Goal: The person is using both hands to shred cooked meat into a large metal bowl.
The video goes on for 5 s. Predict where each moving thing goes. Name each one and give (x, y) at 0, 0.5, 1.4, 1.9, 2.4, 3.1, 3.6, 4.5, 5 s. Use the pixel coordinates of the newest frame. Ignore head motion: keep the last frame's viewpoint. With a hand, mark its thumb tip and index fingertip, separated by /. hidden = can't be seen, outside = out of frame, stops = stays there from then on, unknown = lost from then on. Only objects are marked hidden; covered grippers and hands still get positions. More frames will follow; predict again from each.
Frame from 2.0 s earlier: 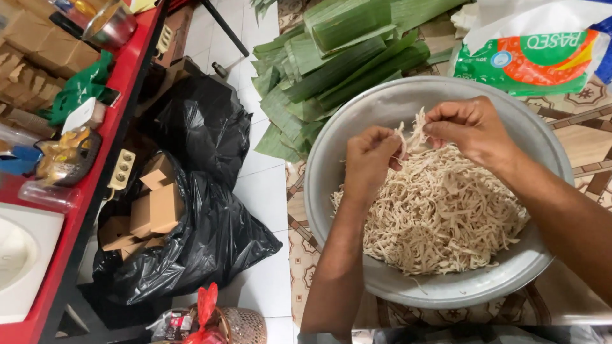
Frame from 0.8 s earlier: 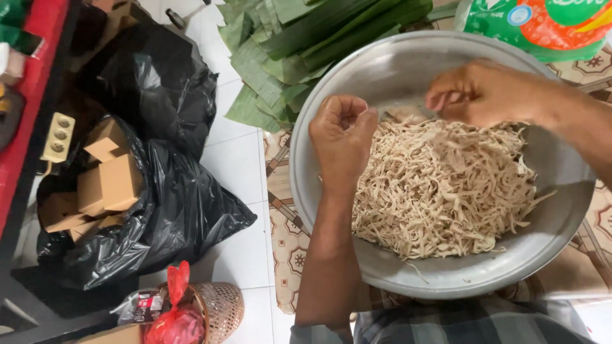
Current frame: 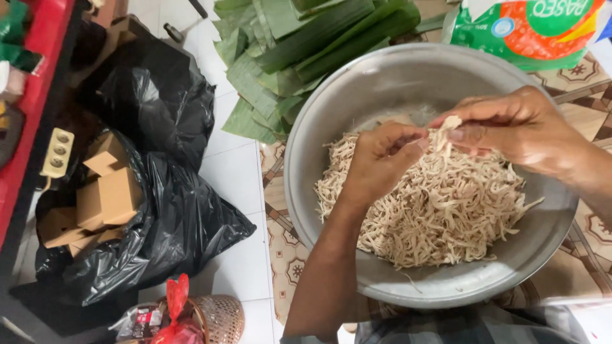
piece of cooked meat: (444, 134) (403, 114) (381, 121) (394, 126) (406, 129) (405, 123) (409, 126) (403, 119) (391, 123)
left hand: (425, 143)/(429, 138) (408, 131)/(403, 126) (381, 127)/(383, 116) (392, 131)/(395, 130) (404, 134)/(405, 132) (393, 127)/(395, 124) (403, 133)/(400, 129) (402, 131)/(394, 116) (393, 135)/(395, 124)
right hand: (452, 140)/(432, 125) (413, 121)/(407, 131) (430, 127)/(427, 134) (430, 127)/(424, 132) (420, 128)/(417, 140) (425, 119)/(423, 125) (415, 125)/(412, 131) (417, 130)/(413, 123) (426, 122)/(422, 127)

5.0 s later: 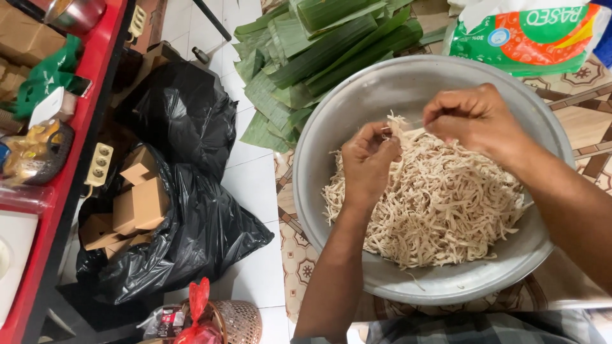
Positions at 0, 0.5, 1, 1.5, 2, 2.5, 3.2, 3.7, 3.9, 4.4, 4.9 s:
piece of cooked meat: (396, 129) (403, 127) (397, 131) (391, 127) (404, 132) (409, 133) (403, 129) (413, 141) (414, 140) (411, 134) (393, 133)
left hand: (398, 140)/(400, 129) (405, 138)/(404, 131) (404, 137)/(404, 138) (395, 135)/(397, 140) (405, 138)/(406, 143) (409, 139)/(407, 145) (401, 136)/(403, 139) (411, 142)/(409, 148) (407, 142)/(410, 144) (412, 142)/(410, 148) (395, 139)/(393, 145)
right hand: (429, 127)/(424, 132) (416, 141)/(414, 146) (431, 128)/(425, 131) (451, 117)/(457, 129) (435, 127)/(430, 133) (419, 140)/(415, 148) (427, 131)/(422, 134) (421, 139)/(420, 145) (431, 134)/(423, 128) (422, 142)/(419, 149) (458, 113)/(452, 114)

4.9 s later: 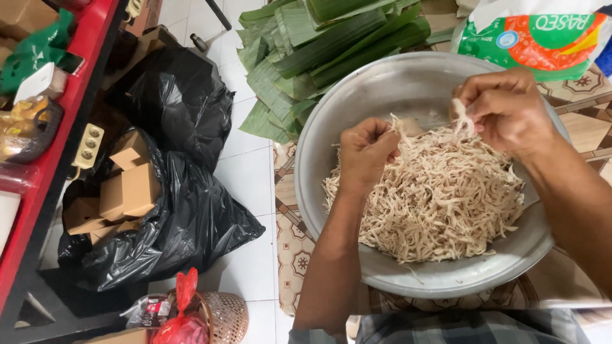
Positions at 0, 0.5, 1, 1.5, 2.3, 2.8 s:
piece of cooked meat: (397, 129) (418, 136) (420, 136) (419, 131) hidden hidden
left hand: (399, 135)/(396, 141) (416, 143)/(413, 150) (415, 144)/(414, 149) (417, 141)/(413, 149) (372, 159)/(366, 179) (374, 163)/(373, 166)
right hand: (462, 113)/(458, 112) (430, 133)/(429, 144) (430, 133)/(421, 141) (426, 134)/(424, 145) (434, 131)/(429, 133) (411, 136)/(408, 133)

